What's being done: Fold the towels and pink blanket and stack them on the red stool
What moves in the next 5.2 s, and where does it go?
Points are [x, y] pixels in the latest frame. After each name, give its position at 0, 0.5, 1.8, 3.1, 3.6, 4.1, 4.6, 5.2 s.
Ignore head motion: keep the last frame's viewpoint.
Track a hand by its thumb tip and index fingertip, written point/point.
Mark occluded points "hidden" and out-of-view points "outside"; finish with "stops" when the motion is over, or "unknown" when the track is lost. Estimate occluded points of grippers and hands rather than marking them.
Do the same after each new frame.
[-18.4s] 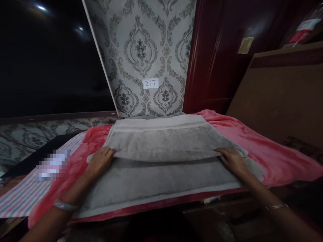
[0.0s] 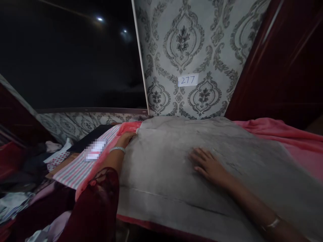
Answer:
gray plush towel: [197, 165] [196, 162] [192, 160] stops
right hand: [194, 167]/[189, 155] [192, 171]/[187, 156] [244, 141]/[244, 135] [277, 181]/[276, 168] [279, 184]/[276, 170] [268, 188]/[264, 172] [257, 188]/[250, 174] [196, 170]/[194, 157]

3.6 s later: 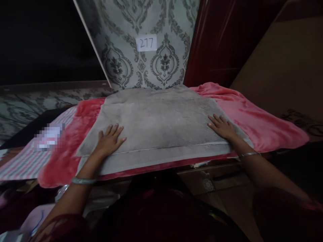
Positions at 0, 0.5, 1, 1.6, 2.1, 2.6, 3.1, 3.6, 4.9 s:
left hand: [125, 138]/[124, 128] [106, 147]/[100, 137] [111, 141]/[112, 136] [135, 121]/[131, 115] [119, 111]/[114, 107] [141, 110]/[138, 105] [140, 111]/[138, 105] [141, 111]/[138, 105] [147, 147]/[148, 135]
right hand: [208, 124]/[208, 117] [202, 128]/[202, 120] [197, 130]/[195, 124] [161, 130]/[159, 121] [161, 130]/[158, 121] [167, 111]/[166, 105] [195, 100]/[197, 97] [198, 100]/[201, 97] [184, 129]/[183, 121]

